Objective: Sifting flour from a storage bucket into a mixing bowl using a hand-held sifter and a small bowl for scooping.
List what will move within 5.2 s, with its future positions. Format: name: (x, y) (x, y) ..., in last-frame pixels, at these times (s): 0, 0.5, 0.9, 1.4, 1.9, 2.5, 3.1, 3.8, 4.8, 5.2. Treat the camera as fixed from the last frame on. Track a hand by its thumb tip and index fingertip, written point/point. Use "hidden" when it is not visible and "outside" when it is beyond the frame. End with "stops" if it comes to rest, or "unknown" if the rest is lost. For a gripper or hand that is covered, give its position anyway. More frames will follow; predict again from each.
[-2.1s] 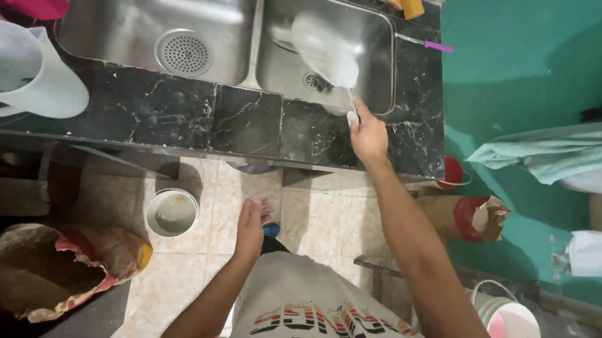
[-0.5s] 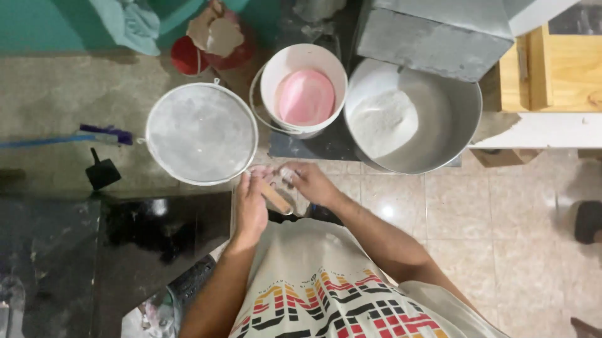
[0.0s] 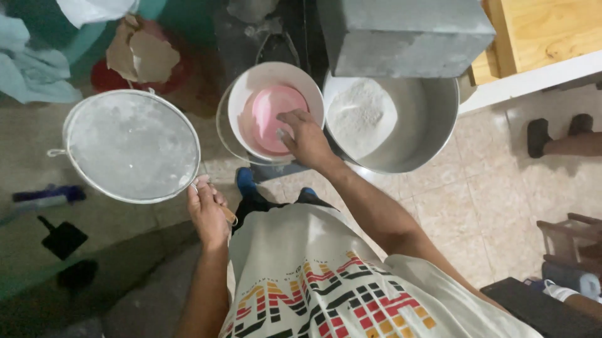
round metal mesh sieve with handle: (133, 146) (135, 69) (158, 82) (157, 110) (199, 93) (190, 94) (185, 76) (188, 72) (185, 58) (188, 38)
small pink plastic bowl: (277, 117) (277, 117) (277, 117) (277, 117) (277, 117) (277, 117) (277, 117) (277, 117) (269, 108) (269, 111)
left hand: (202, 184)/(208, 177) (169, 126)/(183, 124) (192, 128)/(198, 138) (224, 136)/(225, 151) (229, 134)/(229, 141) (231, 132)/(230, 138) (226, 115)/(229, 123) (223, 111)/(223, 118) (233, 104)/(224, 114) (225, 92)/(218, 98)
right hand: (283, 133)/(278, 118) (267, 101)/(269, 86) (323, 111)/(321, 98) (478, 63)/(485, 44) (469, 51)/(481, 37) (471, 62)/(491, 27) (462, 40)/(482, 0) (437, 105)/(448, 86) (253, 74)/(252, 63) (283, 85)/(280, 77)

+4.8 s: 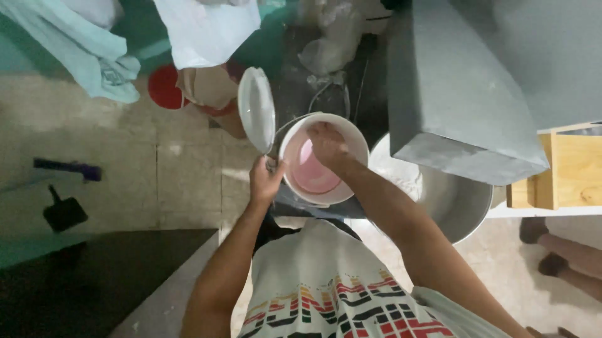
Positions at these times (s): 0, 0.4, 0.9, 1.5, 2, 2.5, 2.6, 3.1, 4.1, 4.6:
round metal mesh sieve with handle: (257, 110) (265, 94) (272, 92) (282, 89) (278, 92) (278, 92) (278, 93) (281, 90) (254, 93) (275, 151)
small pink plastic bowl: (314, 166) (314, 169) (314, 157) (306, 151) (311, 154) (309, 169) (309, 165) (313, 160) (336, 167) (390, 194)
left hand: (287, 161)/(274, 164) (284, 150)/(274, 150) (281, 146)/(276, 146) (281, 145)/(275, 144) (280, 144)/(274, 141) (278, 143)/(275, 144) (277, 143)/(274, 144) (279, 145)/(276, 145) (251, 156)/(260, 155) (279, 225)/(276, 209)
right hand: (311, 136)/(313, 127) (336, 154)/(334, 145) (309, 164)/(330, 151) (322, 155)/(308, 143) (313, 164)/(295, 154) (319, 162)/(333, 158) (320, 158)/(331, 157) (330, 157)/(331, 152) (362, 180)/(367, 165) (427, 213)/(424, 193)

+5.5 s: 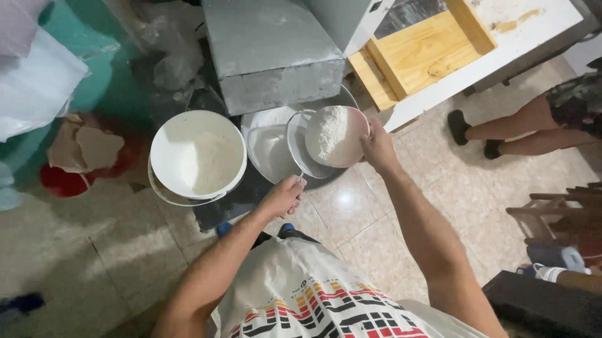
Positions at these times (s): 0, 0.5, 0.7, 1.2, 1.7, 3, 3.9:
round metal mesh sieve with handle: (309, 146) (306, 149) (305, 146) (311, 150) (306, 150) (319, 147) (321, 138)
small pink plastic bowl: (337, 136) (318, 132) (324, 128) (342, 129) (355, 131) (221, 154) (221, 154)
left hand: (302, 183)/(304, 192) (299, 183)/(304, 190) (296, 184)/(300, 191) (297, 186)/(297, 199) (291, 187)/(294, 202) (312, 196)/(319, 200) (206, 160)/(200, 156)
right hand: (364, 137)/(362, 122) (324, 145)/(332, 121) (333, 147)/(339, 121) (354, 149)/(358, 125) (370, 156)/(383, 129) (329, 175)/(323, 174) (355, 160)/(352, 153)

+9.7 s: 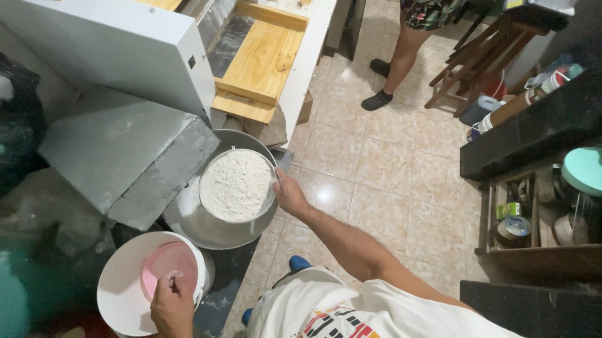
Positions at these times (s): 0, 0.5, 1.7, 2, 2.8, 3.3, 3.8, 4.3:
round metal mesh sieve with handle: (238, 186) (239, 181) (239, 176) (237, 181) (239, 189) (242, 172) (241, 184) (229, 192)
left hand: (178, 277)/(175, 279) (181, 277)/(177, 273) (185, 277)/(182, 275) (184, 277)/(181, 275) (183, 275)/(181, 275) (183, 277)/(180, 274) (183, 277)/(180, 273) (217, 222)/(214, 226)
right hand: (274, 179)/(267, 173) (274, 178)/(274, 164) (272, 172)/(270, 158) (273, 175)/(270, 163) (273, 178)/(268, 165) (277, 173)/(276, 162) (277, 179)/(274, 166) (265, 186)/(260, 172)

